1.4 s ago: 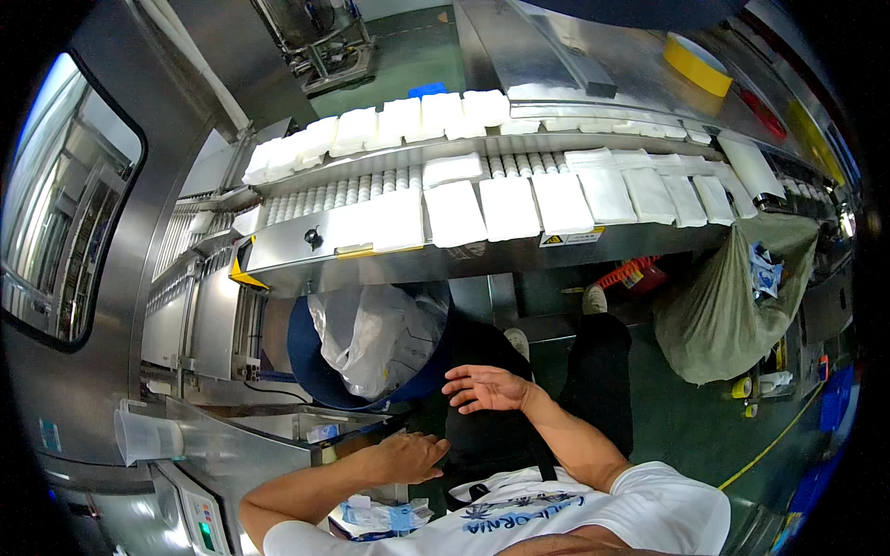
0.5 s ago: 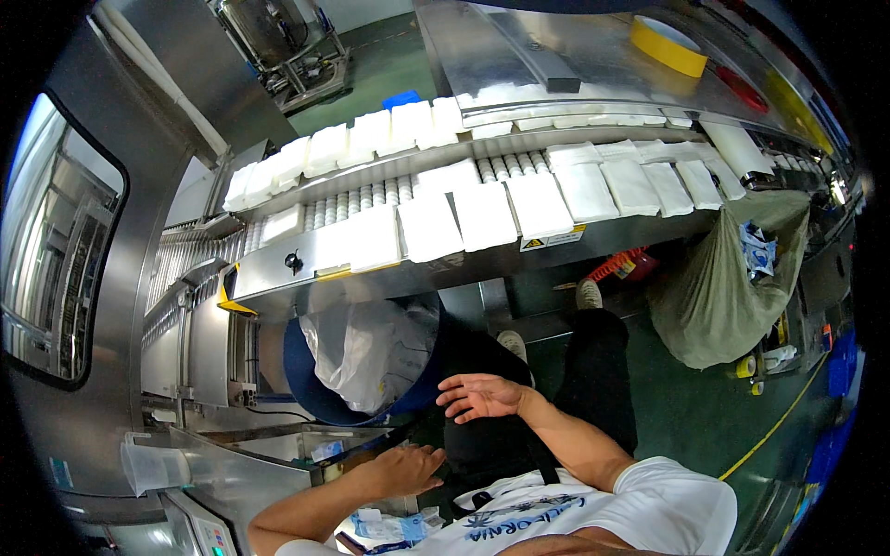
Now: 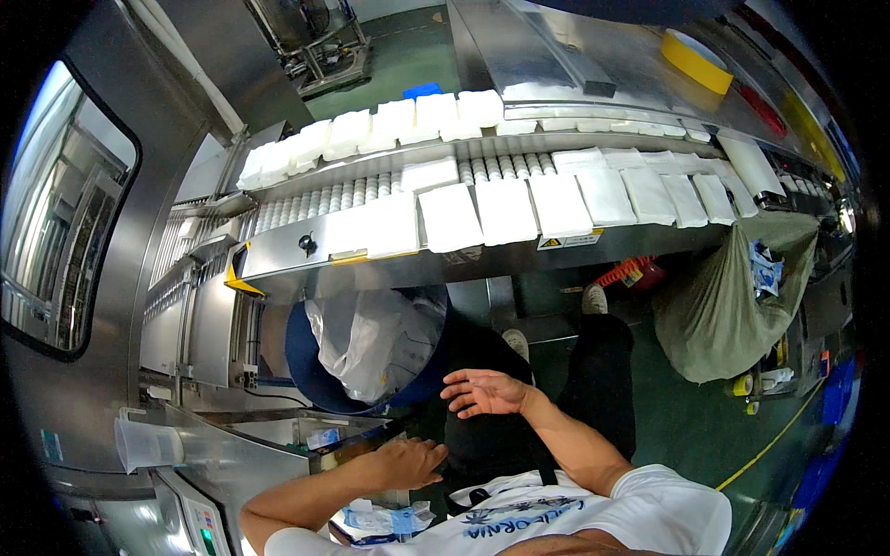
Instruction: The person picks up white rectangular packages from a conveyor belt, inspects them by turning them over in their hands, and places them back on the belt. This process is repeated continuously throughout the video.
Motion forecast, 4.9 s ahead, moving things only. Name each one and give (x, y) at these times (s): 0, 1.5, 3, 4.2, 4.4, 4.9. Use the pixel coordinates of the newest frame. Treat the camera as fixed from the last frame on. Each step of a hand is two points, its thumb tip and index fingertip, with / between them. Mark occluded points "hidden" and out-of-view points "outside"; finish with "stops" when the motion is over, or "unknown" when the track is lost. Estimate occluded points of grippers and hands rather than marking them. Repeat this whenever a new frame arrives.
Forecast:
left hand: (441, 480)/(438, 453) (439, 478)/(436, 453) (437, 474)/(434, 447) (435, 468)/(439, 433) (435, 470)/(440, 435) (435, 484)/(440, 449)
right hand: (473, 381)/(446, 381) (473, 381)/(446, 381) (469, 377)/(442, 381) (406, 506)/(363, 468) (375, 496)/(349, 458) (380, 504)/(346, 466)

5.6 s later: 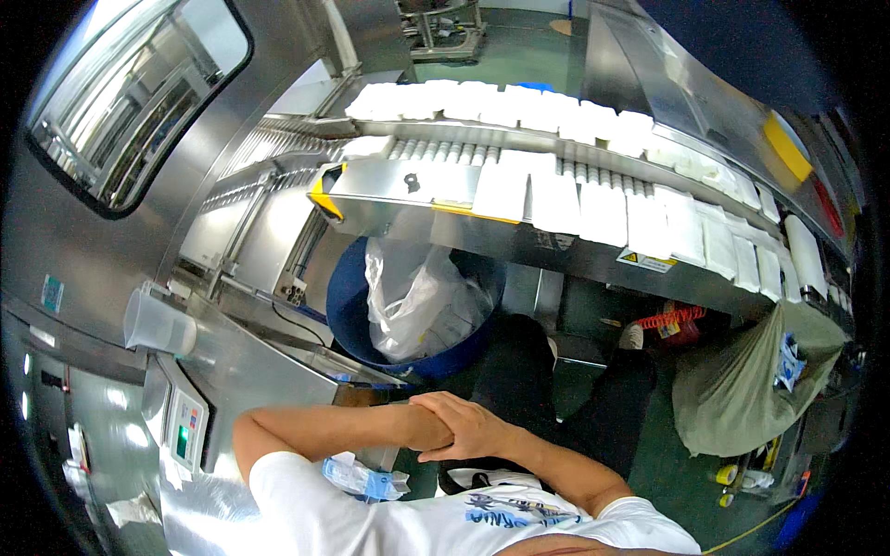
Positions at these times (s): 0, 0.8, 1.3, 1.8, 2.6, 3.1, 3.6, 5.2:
white folded wipe stack: hidden (584, 171) (611, 179) (631, 186) (484, 353) (487, 348) (496, 353) (481, 338)
left hand: (452, 460)/(475, 429) (441, 458)/(467, 430) (434, 458)/(458, 427) (493, 412)/(499, 382) (483, 371)/(485, 333) (486, 357)/(483, 324) (498, 382)/(493, 331) (476, 352)/(482, 325)
right hand: (424, 452)/(416, 399) (614, 166)/(638, 185) (612, 180)/(633, 184) (638, 195)/(650, 176) (497, 361)/(496, 317) (514, 354)/(526, 332) (518, 346)/(527, 338) (477, 362)/(519, 315)

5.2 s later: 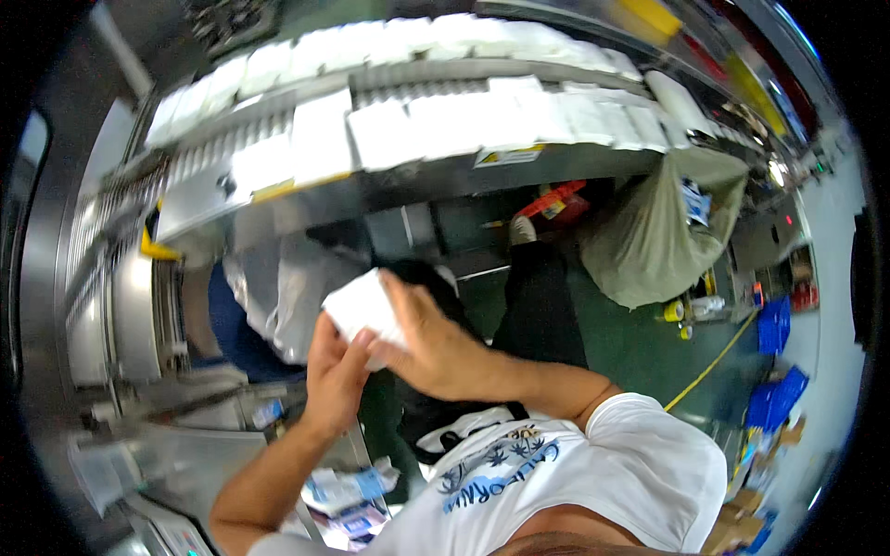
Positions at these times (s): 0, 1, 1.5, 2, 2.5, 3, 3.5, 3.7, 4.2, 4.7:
white folded wipe stack: (366, 314) (400, 362) (407, 361) (428, 255) (421, 128) (426, 95) (426, 95) hidden hidden hidden
white folded wipe stack: hidden hidden hidden hidden hidden (287, 125) (301, 121) (306, 120) (320, 117) (363, 217)
left hand: (367, 333)/(360, 301) (401, 376)/(389, 328) (404, 376)/(392, 350) (403, 365)/(382, 333) (421, 385)/(407, 354) (423, 390)/(412, 364) (419, 398)/(411, 368) (416, 398)/(409, 369) (421, 396)/(415, 368) (397, 362)/(378, 314)
right hand: (374, 346)/(391, 273) (413, 366)/(405, 332) (424, 364)/(410, 331) (455, 248)/(446, 229) (443, 120)/(436, 117) (421, 79)/(438, 73) (342, 106)/(359, 103) (314, 120)/(340, 113) (321, 104)/(342, 108) (368, 189)/(367, 167)

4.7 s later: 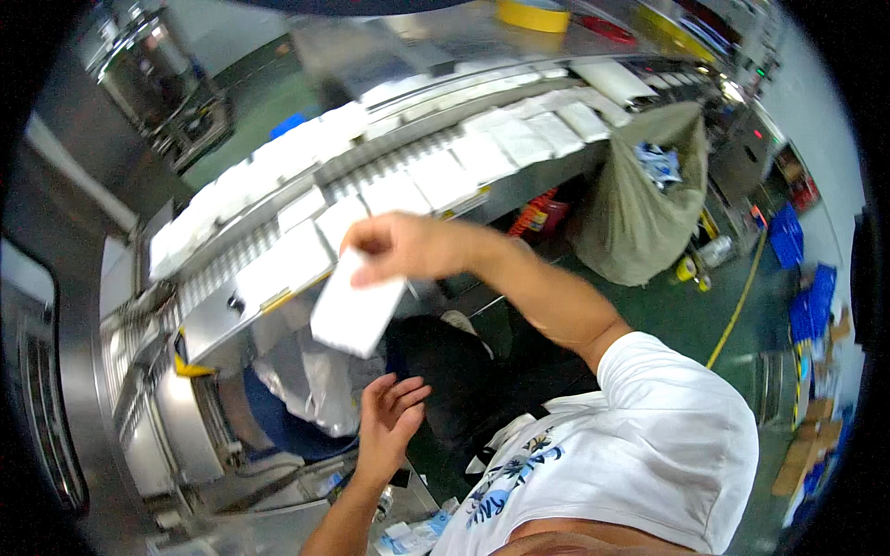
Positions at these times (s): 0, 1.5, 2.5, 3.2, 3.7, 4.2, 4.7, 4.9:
white folded wipe stack: (357, 303) (431, 404) (431, 404) (428, 370) (287, 200) (266, 238) (266, 238) hidden
left hand: (422, 411)/(397, 375) (426, 414)/(409, 399) (425, 413)/(408, 398) (426, 406)/(414, 386) (442, 410)/(434, 391) (446, 418)/(439, 400) (453, 446)/(441, 426) (437, 468)/(426, 444)
right hand: (353, 282)/(348, 262) (454, 406)/(433, 385) (449, 401)/(430, 385) (451, 355)/(434, 341) (305, 181)/(312, 183) (279, 207)/(290, 196) (495, 301)/(493, 279) (526, 299)/(540, 266)

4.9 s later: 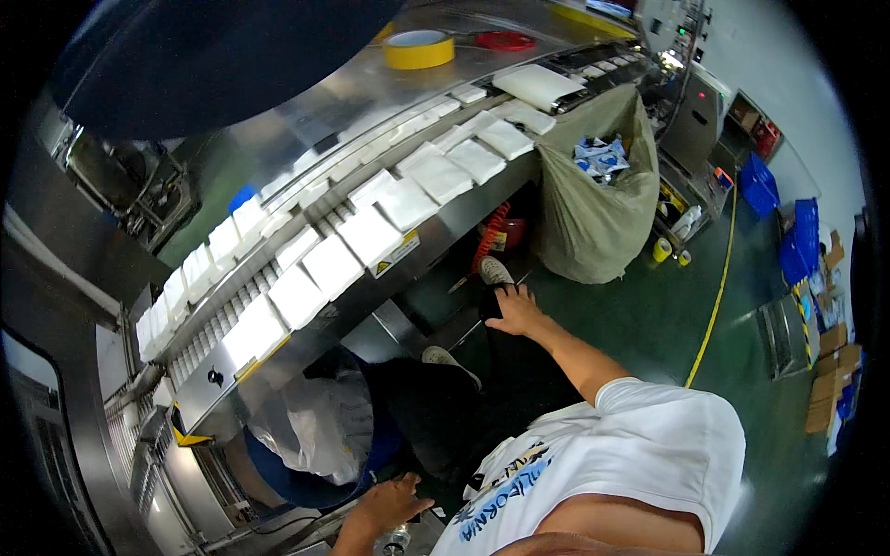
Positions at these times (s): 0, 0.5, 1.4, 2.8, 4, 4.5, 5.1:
left hand: (430, 501)/(416, 480) (408, 477)/(385, 464) (456, 366)/(407, 376) (420, 479)/(403, 456) (422, 497)/(411, 471) (414, 499)/(406, 466) (423, 497)/(411, 472)
right hand: (487, 323)/(494, 288) (521, 296)/(541, 275) (512, 294)/(521, 292) (521, 299)/(535, 278) (539, 321)/(566, 296) stops

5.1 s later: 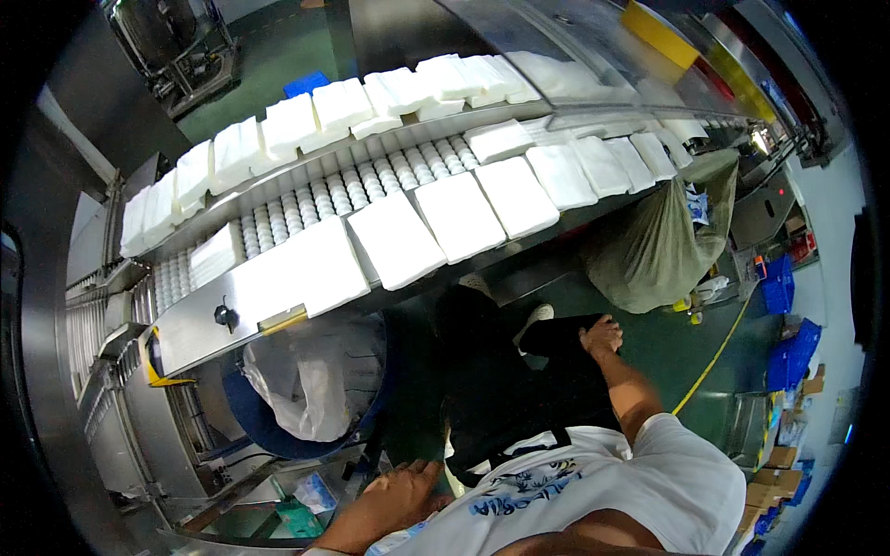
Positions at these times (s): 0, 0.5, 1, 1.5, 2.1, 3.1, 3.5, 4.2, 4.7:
white folded wipe stack: hidden hidden (349, 188) (498, 146) (473, 143) (518, 223) (441, 385) (406, 376) (417, 380)
left hand: (448, 499)/(437, 466) (439, 486)/(439, 461) (444, 489)/(437, 465) (436, 490)/(424, 459) (416, 480)/(411, 462) (451, 452)/(431, 407) (434, 437)/(425, 393) (422, 430)/(396, 395) (433, 436)/(405, 399)
right hand: (583, 330)/(613, 318) (586, 331)/(616, 316) (583, 332)/(608, 320) (538, 129)/(538, 132) (503, 149)/(512, 132) (529, 251)/(520, 195) (446, 428)/(420, 387) (440, 409)/(449, 394) (438, 401)/(448, 385)

